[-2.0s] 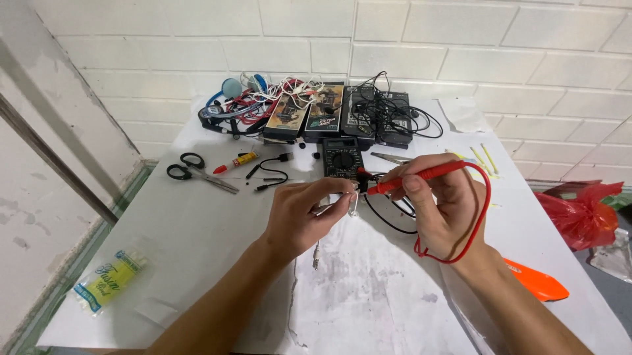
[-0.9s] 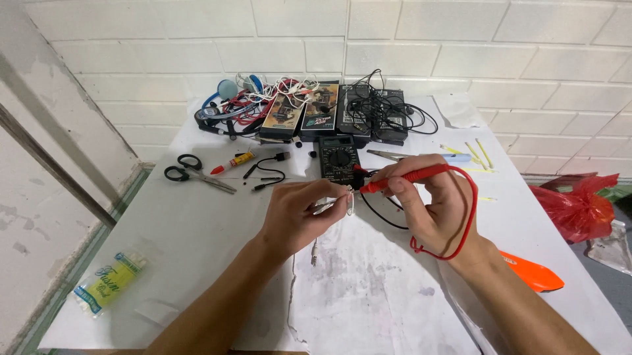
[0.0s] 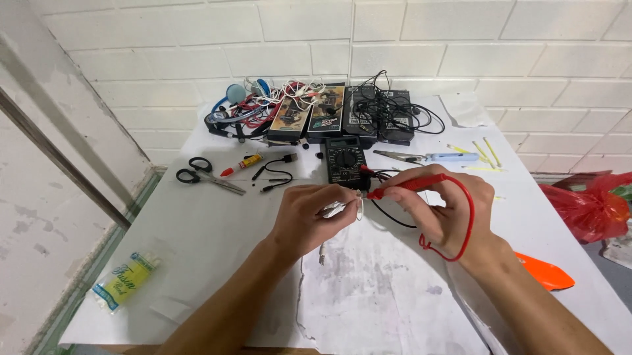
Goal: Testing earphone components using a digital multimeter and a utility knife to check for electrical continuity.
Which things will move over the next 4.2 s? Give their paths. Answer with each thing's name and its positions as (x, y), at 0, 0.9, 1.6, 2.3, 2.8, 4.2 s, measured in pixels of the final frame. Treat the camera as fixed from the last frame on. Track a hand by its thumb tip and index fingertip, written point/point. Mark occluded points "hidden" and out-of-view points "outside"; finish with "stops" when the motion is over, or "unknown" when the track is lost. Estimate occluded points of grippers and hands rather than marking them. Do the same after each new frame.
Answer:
red multimeter probe: (407, 185) (403, 186) (401, 180) (399, 170) (401, 169) (403, 180)
bundled white earphone cable: (341, 205) (343, 212) (346, 218) (341, 213) stops
left hand: (355, 195)/(352, 206) (359, 200)/(353, 214) (363, 209)/(357, 221) (360, 206)/(356, 210) stops
right hand: (389, 190)/(389, 181) (386, 190)/(387, 187) (392, 183)/(382, 178) (396, 175)/(393, 153) (392, 174)/(389, 162) (389, 185)/(395, 177)

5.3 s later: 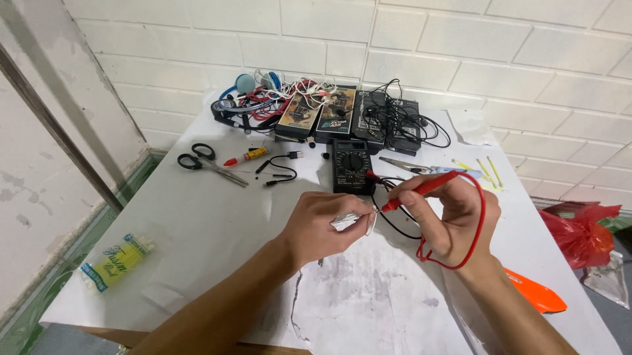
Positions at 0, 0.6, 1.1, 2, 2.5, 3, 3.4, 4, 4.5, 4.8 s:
right hand: (402, 193)/(402, 184) (408, 191)/(403, 189) (401, 194)/(408, 187) (406, 194)/(405, 186) (407, 197)/(403, 188) (416, 189)/(408, 191) (410, 190)/(406, 187) stops

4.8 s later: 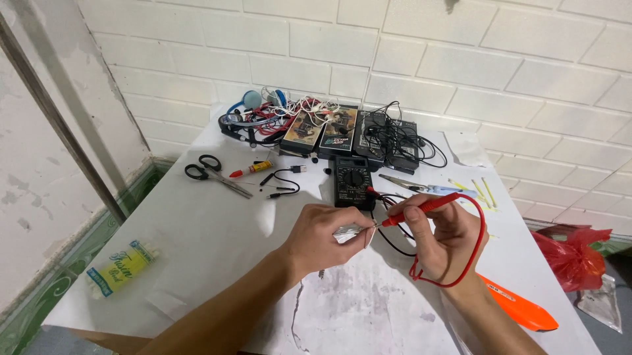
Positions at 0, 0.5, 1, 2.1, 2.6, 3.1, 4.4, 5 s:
red multimeter probe: (420, 209) (423, 206) (421, 206) (421, 206) (421, 208) (421, 208) (451, 196) (422, 217)
left hand: (372, 226)/(372, 229) (374, 225)/(370, 233) (371, 228)/(368, 234) (371, 225)/(369, 232) (372, 228)/(366, 235) (371, 229)/(366, 238) (372, 221)/(393, 218) (371, 222)/(386, 217)
right hand: (408, 209)/(404, 206) (410, 205)/(403, 205) (409, 206)/(402, 203) (406, 207)/(400, 205) (408, 206)/(401, 204) (408, 208)/(401, 207) (439, 192)/(434, 191) (414, 211)/(409, 210)

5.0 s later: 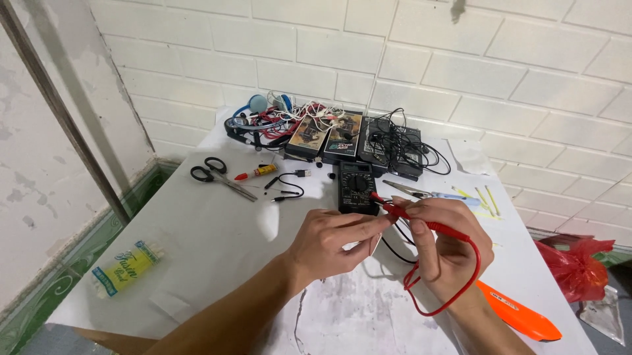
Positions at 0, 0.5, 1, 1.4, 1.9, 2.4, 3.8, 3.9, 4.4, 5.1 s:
red multimeter probe: (427, 223) (421, 224) (418, 224) (454, 221) (442, 225) (436, 222) stops
bundled white earphone cable: (354, 245) (354, 244) (353, 245) (350, 237) (352, 230) (351, 232) (352, 238) stops
left hand: (375, 227)/(390, 222) (375, 227)/(391, 221) (375, 229)/(391, 222) (376, 224)/(384, 215) (376, 224)/(373, 217) (372, 222)/(377, 222) (375, 223)/(377, 231) stops
right hand: (419, 217)/(413, 216) (413, 217)/(407, 219) (409, 219)/(405, 217) (449, 219)/(439, 211) (435, 221)/(427, 219) (431, 220)/(425, 216) (429, 215)/(420, 218) stops

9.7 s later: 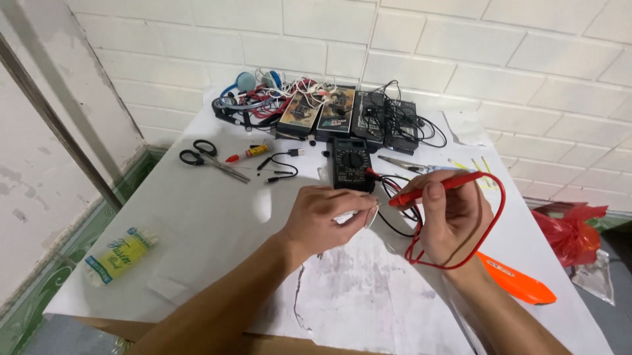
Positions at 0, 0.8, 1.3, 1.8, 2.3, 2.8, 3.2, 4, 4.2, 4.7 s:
right hand: (430, 181)/(417, 186) (432, 179)/(418, 184) (435, 180)/(421, 184) (429, 180)/(416, 186) (433, 179)/(420, 184) (429, 180)/(418, 188) (430, 179)/(417, 188) (438, 176)/(424, 184) (441, 177)/(430, 181) (436, 178)/(424, 183)

